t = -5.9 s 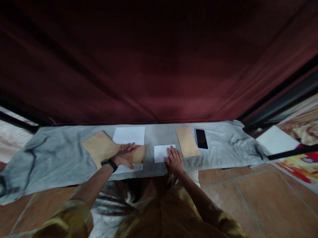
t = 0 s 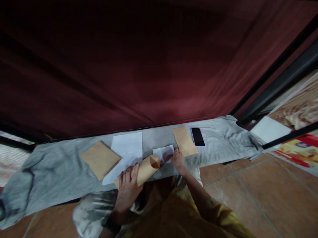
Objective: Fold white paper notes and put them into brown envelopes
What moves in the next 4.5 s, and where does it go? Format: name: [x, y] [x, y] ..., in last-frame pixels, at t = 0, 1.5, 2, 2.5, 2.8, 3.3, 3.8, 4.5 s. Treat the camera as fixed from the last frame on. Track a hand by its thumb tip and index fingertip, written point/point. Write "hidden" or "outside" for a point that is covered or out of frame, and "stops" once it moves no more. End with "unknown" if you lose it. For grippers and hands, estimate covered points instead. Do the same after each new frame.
brown envelope: [139, 173] [138, 173] [144, 171] [149, 172] [149, 173] [150, 171] [153, 167] [157, 155]
left hand: [138, 180]/[138, 165] [139, 180]/[140, 164] [145, 180]/[144, 163] [149, 180]/[149, 164] [149, 180]/[149, 164] [150, 179]/[151, 164] [153, 179]/[151, 162] [164, 168]/[163, 167]

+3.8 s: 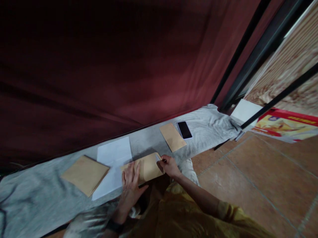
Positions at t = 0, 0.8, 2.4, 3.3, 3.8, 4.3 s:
brown envelope: [142, 169] [145, 156] [146, 149] stops
left hand: [145, 181]/[139, 165] [154, 168]/[152, 167] unknown
right hand: [160, 162]/[160, 165] [159, 158]/[162, 161] [161, 160]/[159, 153] [158, 161]/[155, 158] [158, 157]/[157, 157] [153, 171]/[150, 162]

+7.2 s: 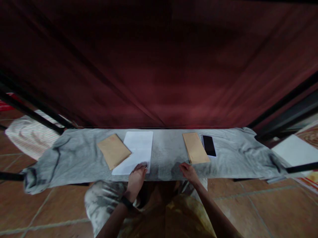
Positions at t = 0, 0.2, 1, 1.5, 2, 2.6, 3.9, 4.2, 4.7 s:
white paper sheet: [136, 151] [135, 151] [158, 153] [172, 156] [171, 155] [169, 141] [169, 160] [169, 159] [168, 154]
left hand: [146, 171]/[147, 168] [143, 168]/[143, 170] [170, 174]/[173, 175] [159, 160]/[157, 157] unknown
right hand: [180, 167]/[179, 169] [181, 167]/[179, 169] [174, 158]/[170, 161] [183, 159]/[183, 160] [184, 154]/[182, 152] [185, 142]/[183, 140] [183, 176]/[178, 168] [184, 168]/[179, 165] [182, 160]/[181, 162]

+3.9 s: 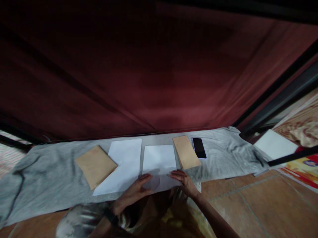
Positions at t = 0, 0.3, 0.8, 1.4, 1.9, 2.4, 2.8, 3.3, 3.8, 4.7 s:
white paper sheet: [160, 169] [159, 168] [158, 162] stops
left hand: [151, 190]/[154, 177] [145, 186]/[149, 178] [145, 170]/[147, 171] [145, 163]/[139, 157] [153, 166]/[157, 160] [154, 164]/[155, 158] [155, 163]/[155, 156] [156, 163]/[155, 155] [153, 165]/[154, 155] [163, 156]/[160, 148]
right hand: [176, 184]/[169, 177] [175, 177]/[171, 174] [173, 168]/[172, 169] [171, 161]/[172, 157] [172, 161]/[172, 157] [172, 159]/[172, 156] [171, 158]/[172, 155] [170, 158]/[171, 154] [157, 160]/[155, 154] [166, 162]/[163, 153]

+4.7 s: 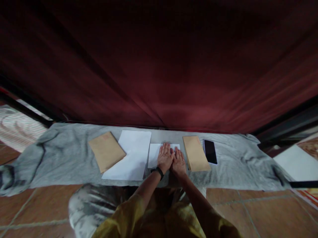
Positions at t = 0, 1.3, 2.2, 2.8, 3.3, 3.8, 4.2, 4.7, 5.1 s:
white paper sheet: [164, 156] [165, 156] [165, 154] [165, 156] [165, 156] [166, 156] [165, 156] [167, 159] [171, 154]
left hand: [171, 153]/[169, 145] [161, 170]/[160, 159] [168, 155]/[165, 146] [165, 174]/[164, 163] [163, 176]/[163, 165] [163, 176]/[163, 165] [163, 176]/[163, 165] [162, 176]/[162, 165] [160, 168]/[156, 159]
right hand: [173, 159]/[172, 150] [160, 157]/[159, 150] [172, 158]/[174, 150] [172, 158]/[175, 149] [169, 164]/[169, 154] [175, 160]/[175, 152] [172, 149]/[171, 143] [177, 151]/[176, 149] [179, 161]/[179, 160]

